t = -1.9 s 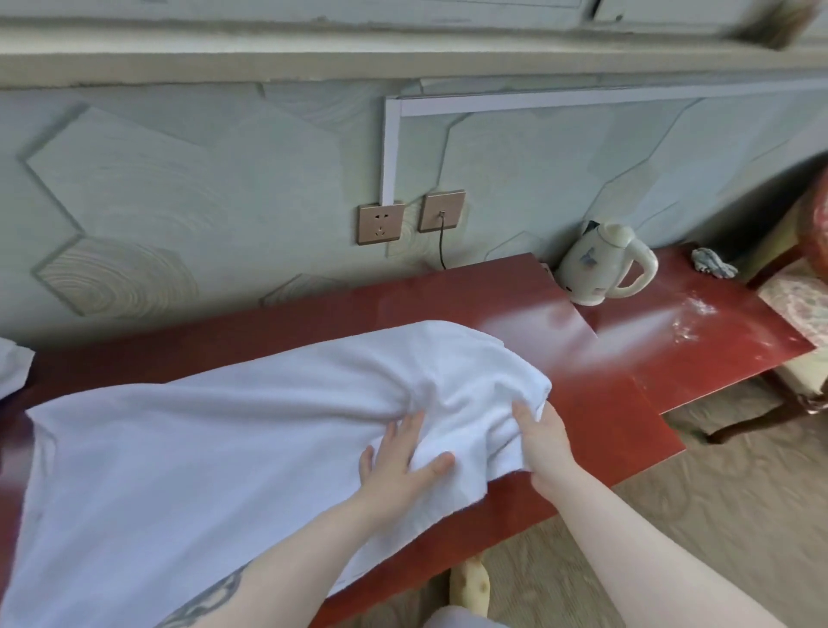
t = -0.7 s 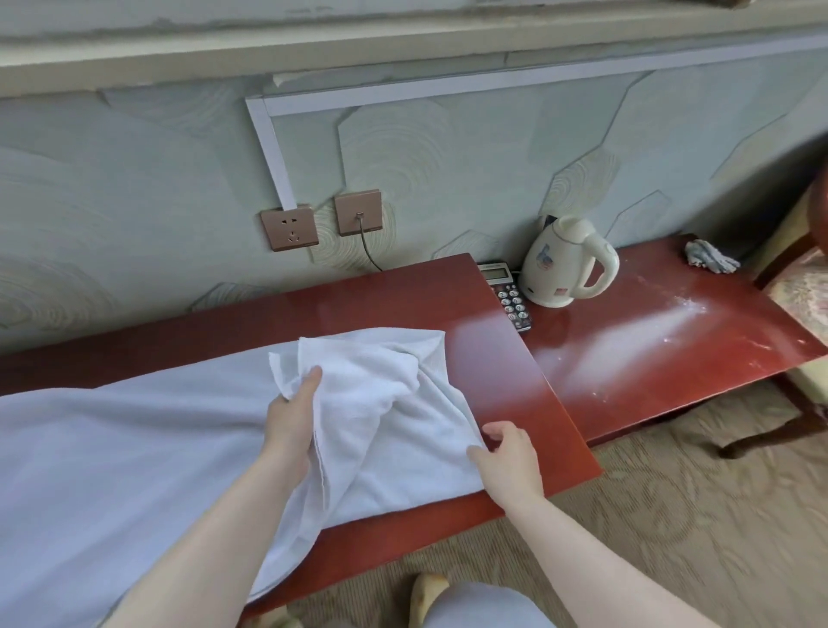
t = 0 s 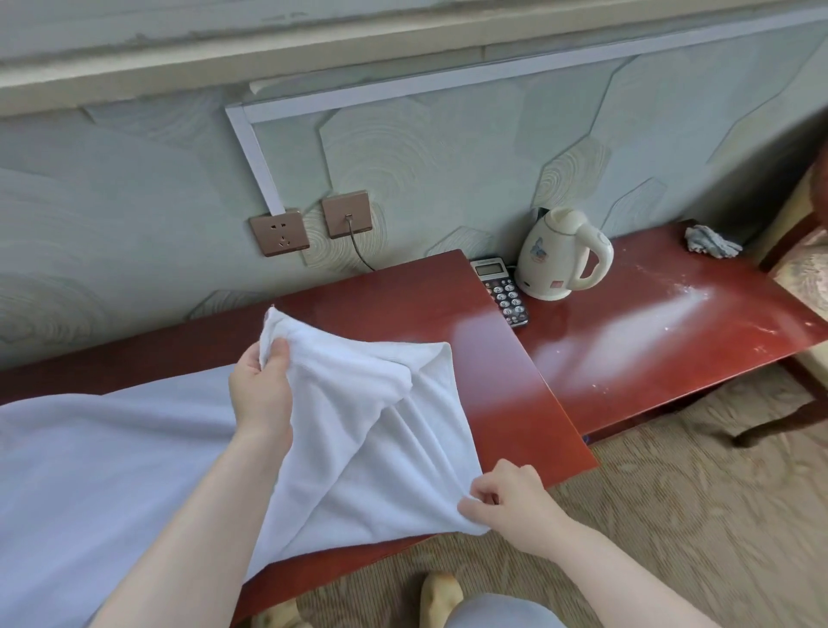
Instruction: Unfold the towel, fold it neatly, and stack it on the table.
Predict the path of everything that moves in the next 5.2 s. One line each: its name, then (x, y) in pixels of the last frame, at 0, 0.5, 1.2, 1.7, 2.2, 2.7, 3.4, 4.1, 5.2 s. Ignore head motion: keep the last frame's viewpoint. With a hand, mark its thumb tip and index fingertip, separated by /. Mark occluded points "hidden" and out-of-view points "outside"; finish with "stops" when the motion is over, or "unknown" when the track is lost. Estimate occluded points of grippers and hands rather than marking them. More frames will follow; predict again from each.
white towel: (207, 460) (203, 472) (216, 448) (205, 434) (208, 426) (232, 444) (233, 445) (204, 475) (198, 483)
left hand: (278, 337)/(290, 339) (258, 350)/(273, 342) (204, 250)/(226, 248) (194, 242)/(212, 236) (211, 255)/(230, 252) (269, 282)/(288, 298) (377, 392)/(390, 393) (400, 440)/(402, 446) (406, 431)/(415, 438)
right hand: (460, 502)/(495, 517) (426, 398)/(413, 381) (373, 390)/(377, 388) (359, 382)/(359, 385) (418, 354)/(420, 346) (393, 362)/(391, 314) (447, 478)/(464, 481) (411, 459)/(418, 454) (422, 462)/(425, 464)

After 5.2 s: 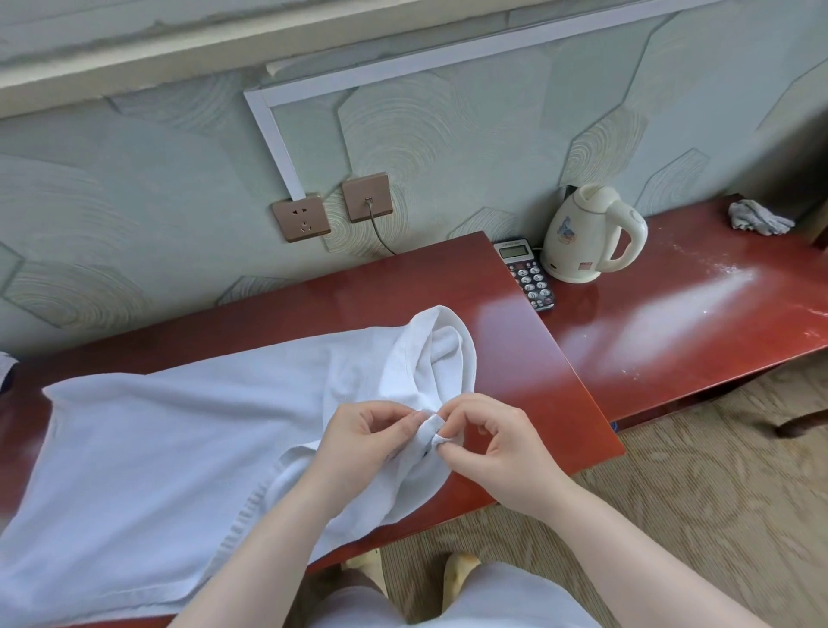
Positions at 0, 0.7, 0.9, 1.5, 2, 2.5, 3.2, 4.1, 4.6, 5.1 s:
white towel: (226, 460) (223, 464) (223, 460) (204, 473) (178, 488) (185, 510) (263, 485) (268, 475) outside hidden
left hand: (426, 414)/(436, 421) (428, 417)/(439, 413) (448, 446)/(441, 431) (360, 445)/(369, 439) (301, 487)/(309, 481) (315, 538)/(321, 536) (313, 536)/(317, 533) (5, 584)/(11, 567) unknown
right hand: (443, 445)/(446, 447) (436, 432)/(432, 429) (439, 427)/(439, 422) (396, 464)/(384, 437) (465, 410)/(452, 379) (442, 417)/(452, 405) (489, 327)/(477, 313) (396, 222)/(402, 247) unknown

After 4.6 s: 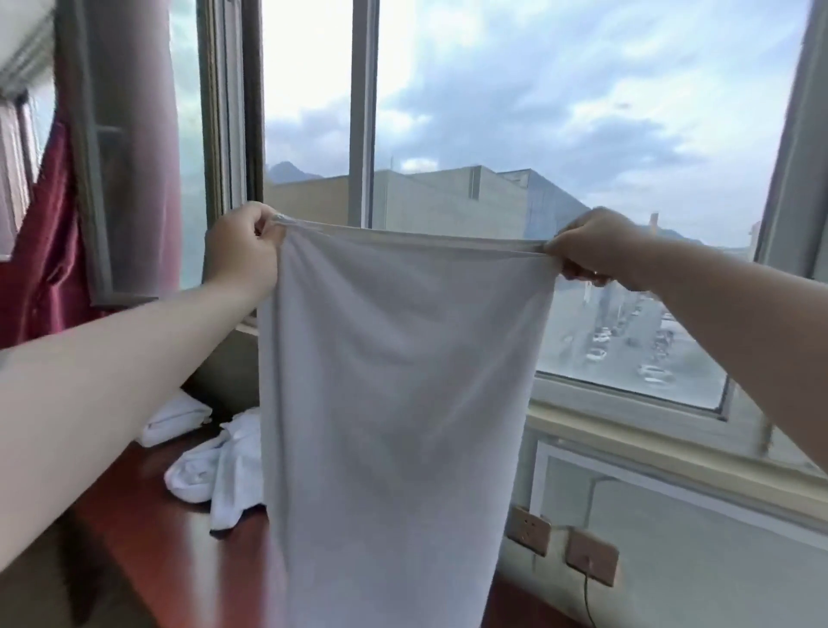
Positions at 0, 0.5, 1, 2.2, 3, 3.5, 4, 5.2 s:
white towel: (395, 447) (416, 282) (346, 286) (444, 362) (393, 355) (379, 362) (370, 368) (395, 377)
left hand: (274, 223)/(281, 231) (280, 27)/(299, 50) (297, 64)/(308, 126) (337, 254)/(371, 226) (281, 195)/(261, 235) (278, 228)/(258, 235) (279, 234)/(257, 235) (299, 220)/(242, 223)
right hand: (546, 253)/(559, 266) (611, 78)/(608, 107) (415, 22)/(415, 107) (552, 94)/(590, 152) (518, 195)/(566, 209) (534, 203)/(607, 215) (532, 234)/(583, 248) (572, 196)/(597, 222)

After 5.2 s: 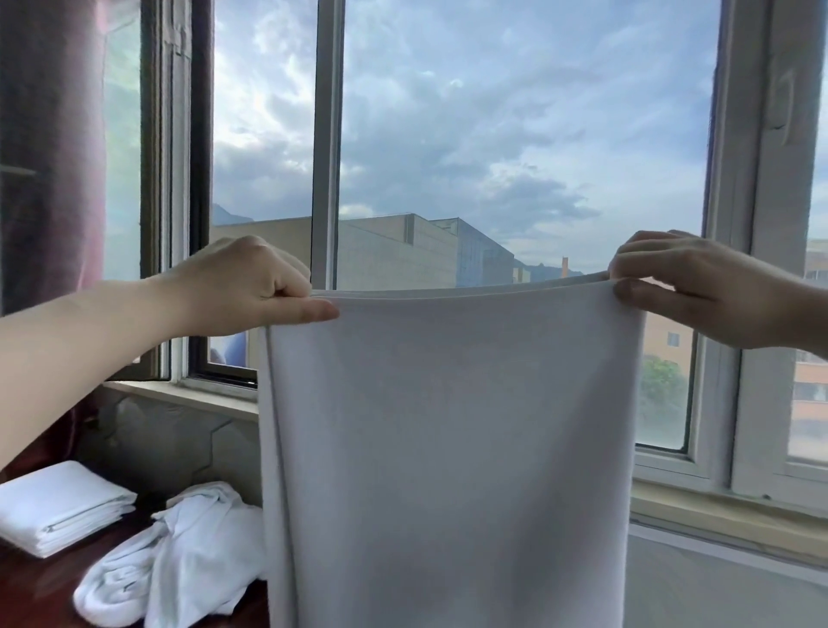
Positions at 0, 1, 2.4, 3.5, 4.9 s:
white towel: (453, 479) (465, 459) (411, 504) (448, 579) outside
left hand: (337, 307)/(261, 308) (316, 251)/(322, 265) (347, 278)/(338, 307) (325, 419)/(335, 409) outside
right hand: (611, 284)/(627, 304) (616, 262)/(610, 271) (545, 370)/(548, 379) (583, 387)/(580, 386) (321, 525)/(319, 524)

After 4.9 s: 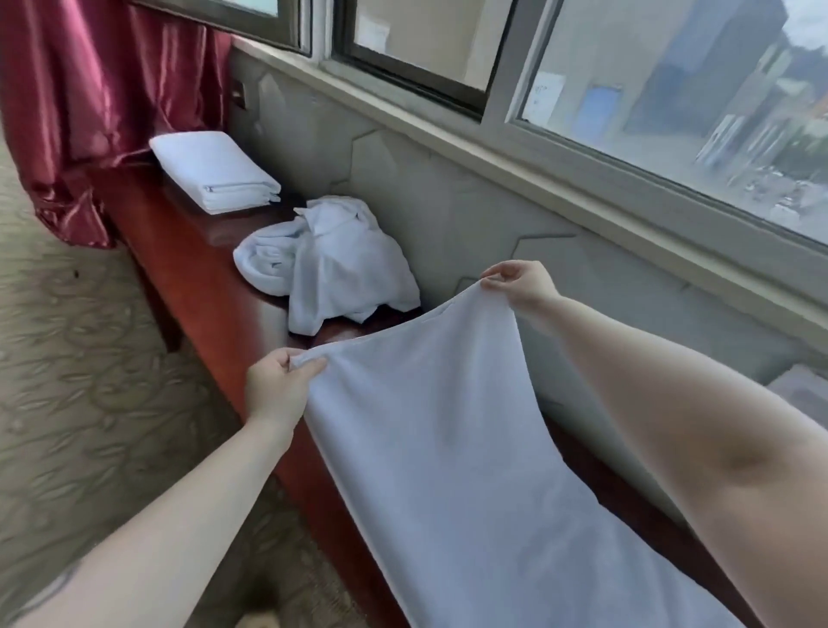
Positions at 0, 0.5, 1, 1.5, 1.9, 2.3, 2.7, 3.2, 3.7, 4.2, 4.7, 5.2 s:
white towel: (472, 492) (396, 433) (426, 445) (401, 447) (402, 450) (428, 458) (444, 456) (451, 453) (449, 437) (455, 436) (458, 445) (460, 446)
left hand: (322, 359)/(317, 362) (267, 351)/(273, 355) (368, 380)/(366, 351) (367, 387)/(364, 358) (497, 568)/(514, 518) (494, 576)/(509, 523) (493, 580)/(507, 525) (491, 583)/(509, 526) (530, 523)/(551, 488) (534, 521)/(556, 491) (540, 540)/(560, 496) (539, 549)/(558, 496)
right hand: (483, 283)/(480, 280) (398, 297)/(393, 297) (390, 381)/(409, 364) (595, 545)/(639, 550) outside outside outside outside (637, 574)/outside (680, 576)/(693, 605) (668, 600)/outside outside

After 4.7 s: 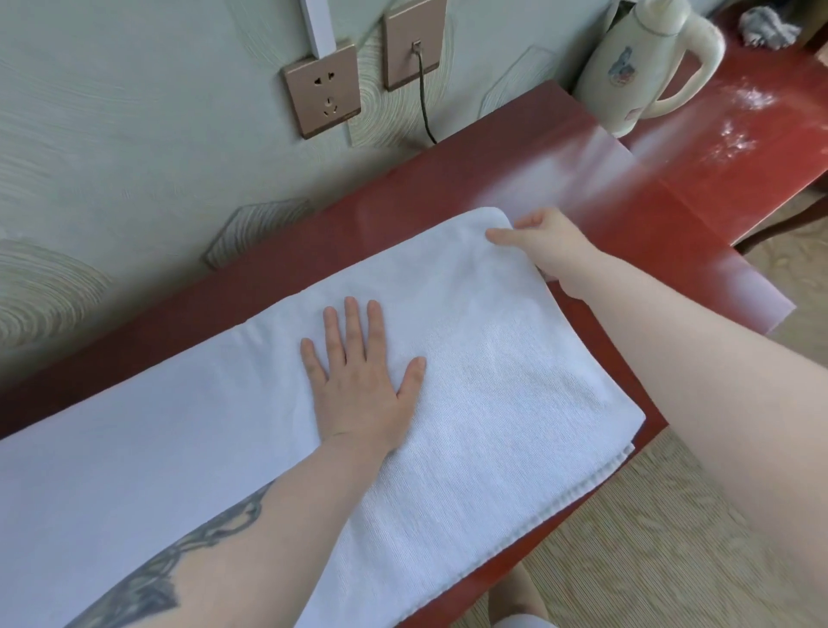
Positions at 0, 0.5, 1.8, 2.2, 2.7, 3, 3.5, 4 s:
white towel: (272, 440) (274, 440) (325, 427) (321, 424) (338, 425) (404, 442) (442, 383) (445, 369)
left hand: (412, 354)/(365, 301) (420, 357)/(364, 302) (568, 457)/(560, 386) (569, 461)/(559, 388) (518, 336)/(523, 284) (549, 296)/(543, 235) (533, 191)/(524, 149) (523, 158)/(514, 150)
right hand: (484, 232)/(516, 235) (550, 271)/(571, 250) (646, 429)/(649, 449) (645, 416)/(645, 444) (520, 422)/(571, 388) (550, 393)/(595, 350) (600, 319)/(633, 281) (664, 303)/(679, 286)

